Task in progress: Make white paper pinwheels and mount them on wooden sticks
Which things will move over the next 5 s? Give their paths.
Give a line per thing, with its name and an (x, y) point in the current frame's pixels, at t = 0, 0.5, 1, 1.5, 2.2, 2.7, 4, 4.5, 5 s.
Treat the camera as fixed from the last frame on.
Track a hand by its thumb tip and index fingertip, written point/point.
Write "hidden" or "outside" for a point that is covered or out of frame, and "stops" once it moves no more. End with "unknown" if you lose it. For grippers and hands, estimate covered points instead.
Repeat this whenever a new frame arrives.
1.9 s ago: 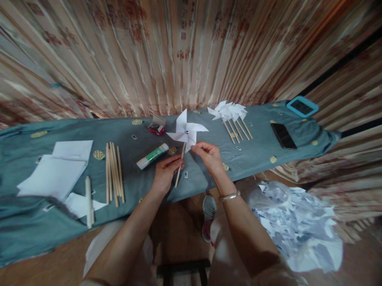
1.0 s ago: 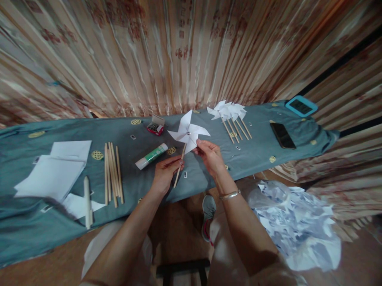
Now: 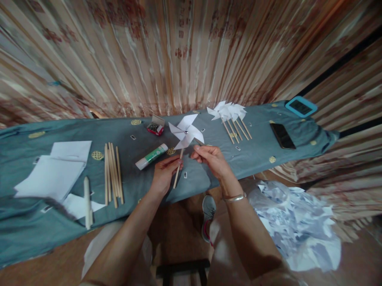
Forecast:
white paper pinwheel on a wooden stick: (186, 133) (196, 140) (193, 139) (190, 139) (190, 138) (200, 142) (187, 139) (185, 138) (182, 136)
right hand: (195, 147)/(194, 157) (206, 135)/(206, 139) (202, 137)/(203, 143) (196, 140)/(199, 146) (219, 133)/(215, 146) (211, 133)/(210, 140) (196, 142)/(198, 147) (191, 144)/(193, 147) (189, 143)/(190, 150)

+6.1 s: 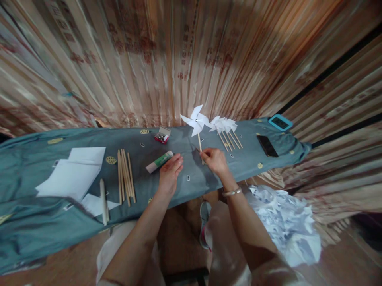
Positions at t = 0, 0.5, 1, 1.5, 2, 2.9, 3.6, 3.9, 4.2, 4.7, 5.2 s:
white paper pinwheel on a wooden stick: (196, 122) (211, 124) (210, 125) stops
small white paper square: hidden hidden hidden hidden hidden (71, 180) (152, 161) (185, 177) (186, 180) (182, 178) (182, 183)
left hand: (182, 160)/(179, 156) (180, 164)/(178, 160) (180, 164)/(179, 161) (215, 266)/(221, 282) (129, 265)/(129, 278) (83, 188)/(82, 185) (151, 181)/(157, 177) (182, 192)/(186, 188) (180, 194)/(186, 190) (172, 180)/(167, 181) (174, 188)/(169, 183)
right hand: (201, 153)/(201, 156) (219, 142)/(223, 141) (219, 142)/(223, 141) (175, 164)/(176, 156) (175, 163)/(176, 156) (176, 163)/(176, 156) (177, 162)/(178, 153) (196, 178)/(189, 164) (199, 184)/(194, 181) (202, 173)/(196, 161) (195, 187)/(189, 188)

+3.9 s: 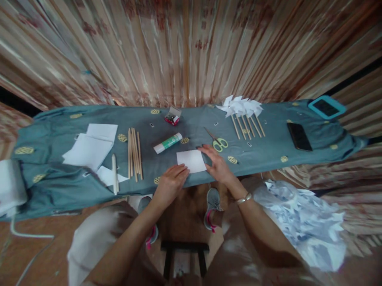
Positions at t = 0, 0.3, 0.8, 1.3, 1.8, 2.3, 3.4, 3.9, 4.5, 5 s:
small white paper square: (191, 161) (192, 164) (188, 162) (187, 166) (184, 164) stops
left hand: (187, 175)/(192, 172) (184, 177)/(190, 173) (176, 163)/(173, 163) (179, 170)/(174, 165) (178, 172)/(179, 169) (177, 172)/(179, 163) (184, 184)/(188, 168) (185, 185)/(187, 169) (177, 189)/(179, 173) (168, 195)/(171, 177)
right hand: (204, 163)/(198, 149) (206, 169)/(201, 166) (210, 159)/(204, 144) (200, 172)/(194, 172) (193, 164)/(190, 162) (191, 161)/(188, 157) (190, 159)/(188, 157) (188, 161)/(186, 156) (199, 163)/(199, 155) (205, 161)/(198, 159)

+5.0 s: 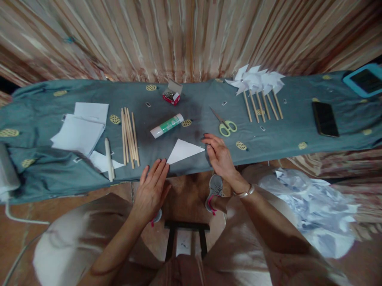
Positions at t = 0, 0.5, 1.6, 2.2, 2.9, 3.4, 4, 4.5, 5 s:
small white paper square: (184, 151) (189, 137) (191, 153) (187, 151) stops
left hand: (167, 183)/(170, 164) (173, 173)/(171, 154) (181, 161)/(186, 161) (179, 160)/(181, 161) (179, 159)/(182, 152) (178, 158)/(180, 153) (179, 158)/(180, 154) stops
right hand: (208, 147)/(201, 144) (201, 148)/(200, 149) (202, 158)/(194, 158) (197, 153)/(196, 153) (195, 149)/(195, 147) (195, 149)/(196, 146) (195, 149)/(196, 146) (195, 149)/(195, 146) (193, 158)/(185, 156)

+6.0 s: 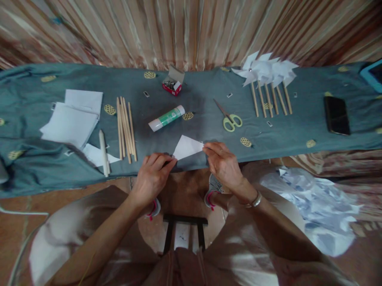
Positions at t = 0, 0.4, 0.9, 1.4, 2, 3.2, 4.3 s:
small white paper square: (187, 148) (187, 147) (185, 143) (177, 133) (177, 137) (164, 104) (165, 106)
green-handled scissors: (228, 118) (228, 118) (228, 118) (228, 118) (226, 119) (199, 135) (188, 142)
left hand: (169, 167)/(178, 162) (163, 171)/(172, 165) (160, 167)/(165, 155) (172, 135)/(174, 148) (178, 140)/(173, 143) (160, 106)/(156, 108) (159, 108)/(159, 109)
right hand: (209, 154)/(200, 150) (217, 146)/(208, 141) (200, 147)/(199, 147) (195, 139)/(193, 139) (221, 124)/(222, 113) (200, 140)/(200, 138) (185, 147)/(179, 145)

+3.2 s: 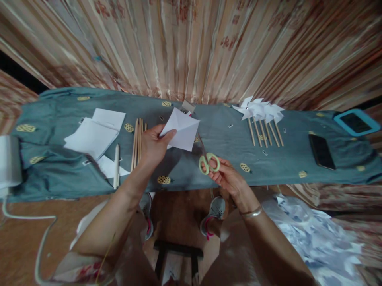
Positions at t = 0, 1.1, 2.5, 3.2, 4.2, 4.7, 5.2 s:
small white paper square: (181, 130) (180, 130) (182, 130) (177, 119) (176, 122) (178, 122) (181, 124)
green-handled scissors: (207, 157) (196, 162) (195, 162) (191, 152) stops
left hand: (178, 131)/(174, 132) (175, 131)/(175, 132) (176, 129)/(174, 128) (180, 118)/(178, 123) (173, 120)/(172, 129) (176, 122)/(174, 133) (180, 123)/(177, 132)
right hand: (209, 163)/(207, 160) (196, 167)/(188, 164) (193, 167)/(189, 164) (185, 160)/(182, 155) (180, 166)/(182, 157) (182, 164)/(183, 158) (183, 163)/(184, 156)

